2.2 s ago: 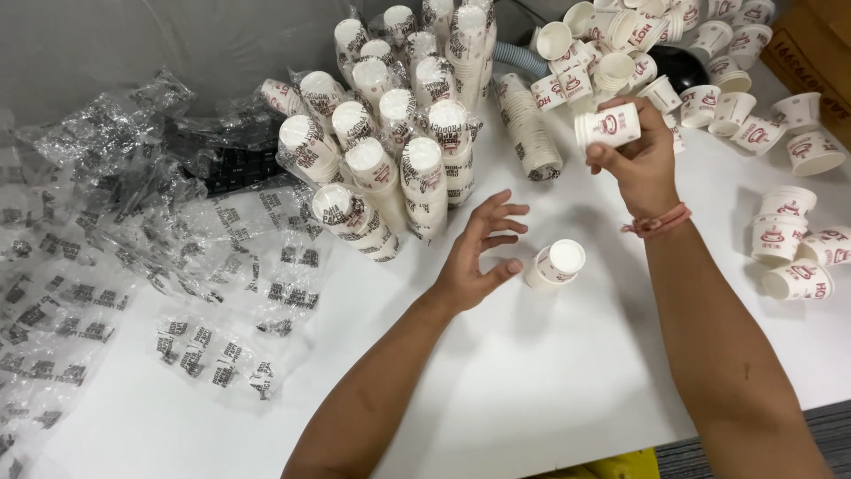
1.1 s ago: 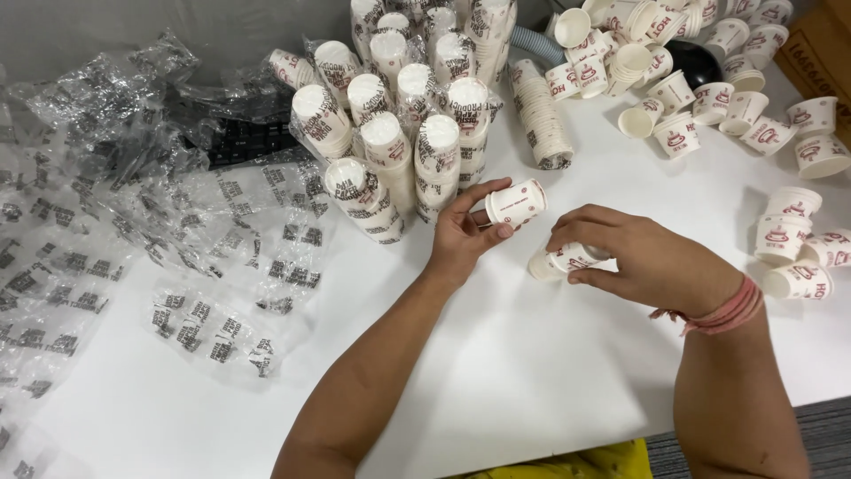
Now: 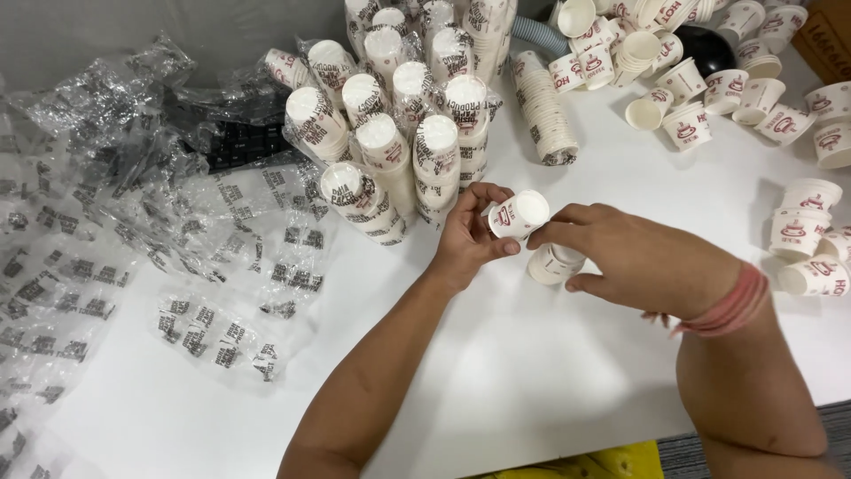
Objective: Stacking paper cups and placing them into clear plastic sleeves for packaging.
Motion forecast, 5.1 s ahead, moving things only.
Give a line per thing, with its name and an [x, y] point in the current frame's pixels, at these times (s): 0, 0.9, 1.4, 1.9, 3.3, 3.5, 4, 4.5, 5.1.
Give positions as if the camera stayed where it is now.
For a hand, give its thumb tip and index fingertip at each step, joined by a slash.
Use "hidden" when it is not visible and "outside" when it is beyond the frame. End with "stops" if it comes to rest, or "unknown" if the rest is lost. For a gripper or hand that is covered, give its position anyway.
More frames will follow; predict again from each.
stack of paper cups: [552, 265] [552, 265] [552, 265] [552, 265] [552, 265] [552, 265] [552, 265] [557, 251] [557, 248]
white printed paper cup: [519, 214] [567, 249] [567, 249] hidden hidden hidden hidden hidden hidden
white printed paper cup: [687, 126] [687, 126] [680, 122] [537, 216] [571, 251] [575, 248] [575, 248] hidden hidden
white printed paper cup: hidden hidden hidden hidden [512, 203] [515, 207] [618, 212] [561, 245] [564, 242]
white printed paper cup: [649, 109] [649, 109] [649, 109] [649, 109] [649, 109] [649, 109] [649, 109] [649, 109] [632, 113]
left hand: [516, 246]/[502, 197] [510, 239]/[522, 189] [513, 234]/[523, 197] [520, 245]/[522, 190] [509, 233]/[499, 191] [509, 237]/[500, 191] [531, 278]/[533, 192] [553, 290]/[558, 221] [555, 288]/[560, 229]
right hand: [568, 287]/[543, 241] [580, 272]/[547, 222] [659, 145]/[669, 98] [546, 243]/[523, 205] [576, 265]/[554, 229] [569, 264]/[558, 207] [608, 247]/[590, 208] [620, 180]/[599, 136] [613, 138]/[633, 90]

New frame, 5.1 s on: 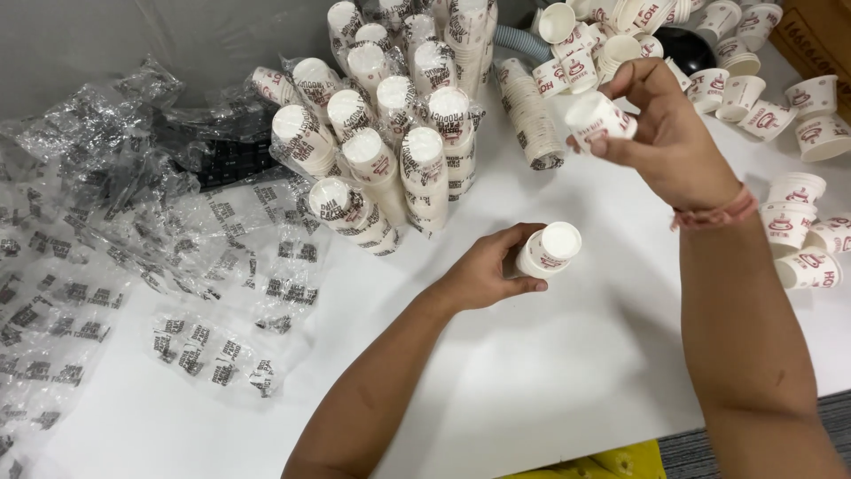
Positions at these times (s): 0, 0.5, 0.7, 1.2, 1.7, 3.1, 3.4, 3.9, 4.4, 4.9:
white printed paper cup: [601, 121] [571, 237] [586, 228] [582, 239] [605, 234] hidden hidden hidden hidden hidden
white printed paper cup: [675, 75] [675, 75] [675, 75] [675, 75] [679, 52] [581, 219] [575, 264] [572, 252] [572, 252] hidden
white printed paper cup: [808, 270] [808, 270] [808, 270] [808, 270] [808, 270] [808, 270] [808, 270] [755, 277] [690, 286] [572, 246]
left hand: [547, 292]/[550, 233] [546, 276]/[536, 225] [547, 277]/[537, 228] [554, 288]/[550, 232] [551, 286]/[550, 220] [540, 232]/[532, 225] [536, 246]/[520, 189] [511, 233]/[498, 172] [555, 291]/[547, 189] [552, 310]/[555, 176]
right hand: [594, 144]/[611, 97] [559, 260]/[578, 226] [566, 259]/[584, 222] [642, 126]/[665, 75] [650, 63]/[666, 58] [581, 268]/[572, 177] [574, 277]/[547, 230] [752, 258]/[789, 202] [667, 305]/[693, 260] [593, 264]/[633, 198]

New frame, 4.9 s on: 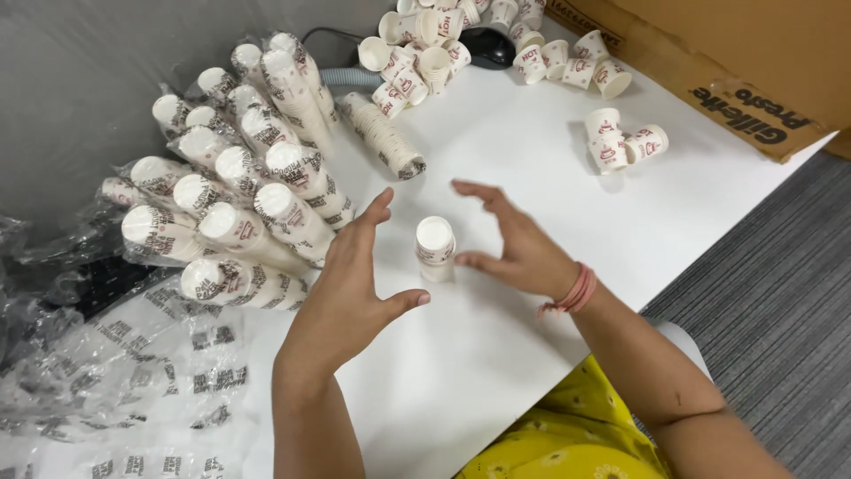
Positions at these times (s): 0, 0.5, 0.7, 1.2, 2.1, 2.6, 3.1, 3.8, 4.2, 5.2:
stack of paper cups: [435, 249] [435, 249] [435, 249] [435, 249] [435, 249] [435, 249] [435, 249] [423, 250] [415, 252] [311, 348]
white printed paper cup: [602, 124] [600, 121] [610, 119] [519, 228] [492, 214] [387, 264] [456, 225] [448, 235] stops
white printed paper cup: [608, 153] [594, 143] [589, 139] [474, 213] [380, 219] [376, 215] [327, 204] [310, 206] [307, 199] [456, 247]
left hand: [433, 307]/[387, 194] [434, 290]/[384, 191] [435, 287]/[386, 195] [450, 282]/[420, 206] [383, 252]/[376, 236] [372, 240]/[370, 235] [325, 232]/[327, 225] [307, 239]/[309, 223] [302, 237]/[303, 218] [343, 249]/[340, 247]
right hand: [460, 251]/[467, 185] [570, 170]/[574, 143] [576, 155]/[590, 123] [559, 221]/[508, 196] [517, 221]/[523, 168] [442, 265]/[425, 216] [468, 228]/[468, 204] [369, 227]/[373, 218] [427, 272]/[449, 235] [481, 253]/[484, 211]

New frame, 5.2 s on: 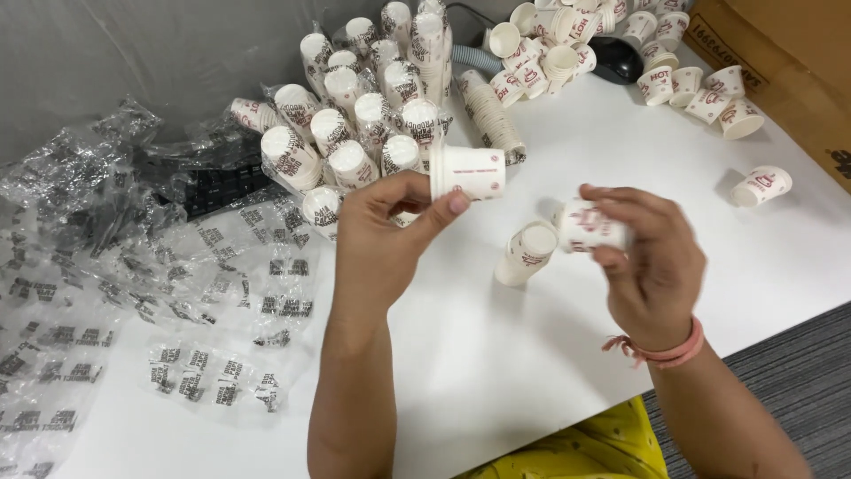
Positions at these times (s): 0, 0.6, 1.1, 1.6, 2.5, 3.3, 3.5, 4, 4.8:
stack of paper cups: [525, 254] [525, 254] [525, 254] [525, 254] [525, 254] [525, 254] [525, 254] [525, 254] [550, 254]
white printed paper cup: [566, 221] [566, 221] [566, 221] [566, 221] [566, 221] [566, 221] [566, 221] [566, 221] [539, 250]
white printed paper cup: [590, 228] [530, 244] [530, 244] hidden hidden hidden hidden hidden hidden
white printed paper cup: [472, 174] [540, 197] [635, 208] hidden hidden hidden hidden hidden hidden
white printed paper cup: hidden hidden [507, 177] [561, 209] [528, 250] hidden hidden hidden hidden
white printed paper cup: hidden hidden hidden hidden [507, 184] [556, 232] [556, 245] [529, 249] hidden
left hand: [471, 204]/[464, 202] [522, 219]/[512, 219] [489, 208]/[499, 201] [533, 237]/[531, 229] [489, 209]/[490, 206] [532, 248]/[530, 240] [516, 228]/[496, 171] [552, 300]/[530, 169] [537, 315]/[560, 235]
right hand: [607, 241]/[623, 202] [546, 272]/[575, 200] [636, 233]/[650, 182] [561, 254]/[598, 163] [532, 262]/[521, 233] [538, 266]/[569, 196] [545, 257]/[559, 211] [565, 243]/[555, 199] [624, 203]/[626, 163]

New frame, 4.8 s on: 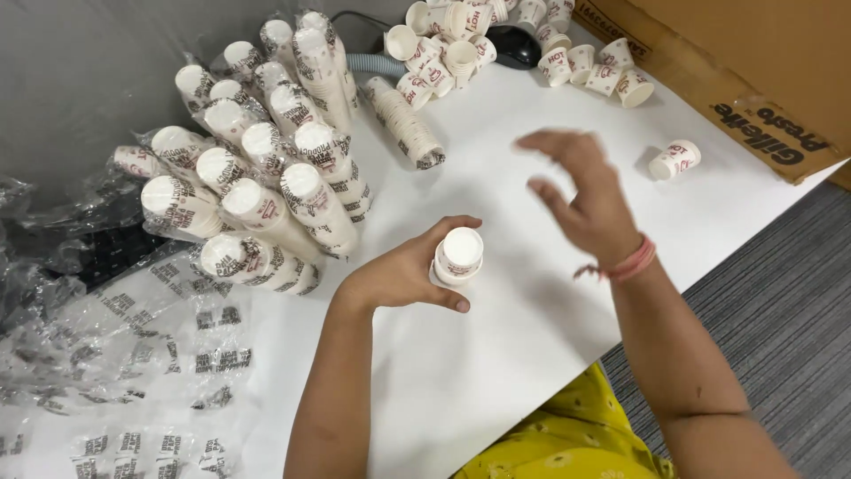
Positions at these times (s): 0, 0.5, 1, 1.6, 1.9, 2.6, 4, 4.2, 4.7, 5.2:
stack of paper cups: [457, 258] [452, 261] [441, 283] [417, 309] [380, 341] [382, 351] stops
white printed paper cup: [674, 160] [655, 166] [448, 270] [424, 294] [378, 336] hidden hidden hidden hidden hidden
clear printed plastic sleeve: [149, 455] [149, 455] [149, 455] [149, 455] outside [421, 388] outside outside [485, 440] [478, 449]
left hand: [471, 314]/[481, 229] [478, 297]/[482, 242] [458, 307]/[454, 243] [163, 478]/[81, 474] outside outside [414, 428]/[411, 416] [422, 435]/[428, 422] outside/[428, 445] outside/[412, 476]
right hand: [532, 188]/[526, 149] [643, 180]/[651, 152] [457, 282]/[450, 237] [407, 342]/[394, 309] [380, 381]/[359, 348] [461, 396]/[434, 297] [442, 435]/[412, 410] [439, 454]/[429, 429] [464, 385]/[463, 389] [488, 392]/[473, 375]

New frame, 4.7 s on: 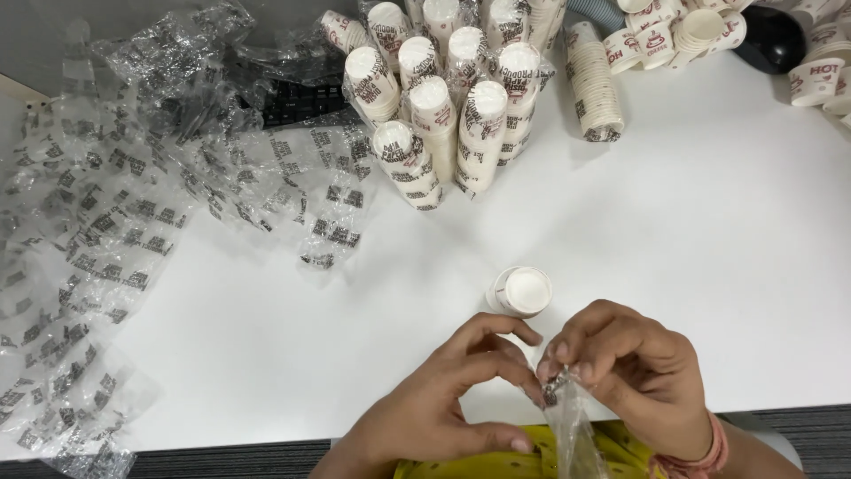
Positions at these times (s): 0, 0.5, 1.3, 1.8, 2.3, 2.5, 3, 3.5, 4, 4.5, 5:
stack of paper cups: [519, 293] [519, 293] [519, 293] [519, 293] [529, 289] [524, 289] [532, 281] [584, 247] [644, 264] [640, 380] [632, 323]
clear printed plastic sleeve: [572, 426] [558, 430] [566, 420] [595, 272] [579, 275] [527, 288] [525, 278] [567, 247] [618, 266] [600, 367] [605, 318]
left hand: [531, 445]/[533, 401] [521, 443]/[496, 416] [496, 368]/[500, 366] [484, 278]/[496, 276] [494, 274]/[502, 261] [493, 285]/[485, 258] [513, 312]/[503, 245] [581, 286]/[572, 261] [609, 330]/[605, 284] [604, 303]/[614, 292] [619, 354]/[605, 298]
right hand: [583, 367]/[586, 371] [613, 388]/[600, 363] [580, 354]/[594, 349] [563, 289]/[564, 281] [544, 286]/[544, 266] [527, 294]/[522, 273] [542, 291]/[546, 268] [583, 336]/[601, 276] [640, 324]/[659, 324] [658, 330]/[674, 326] [682, 329]/[675, 316]

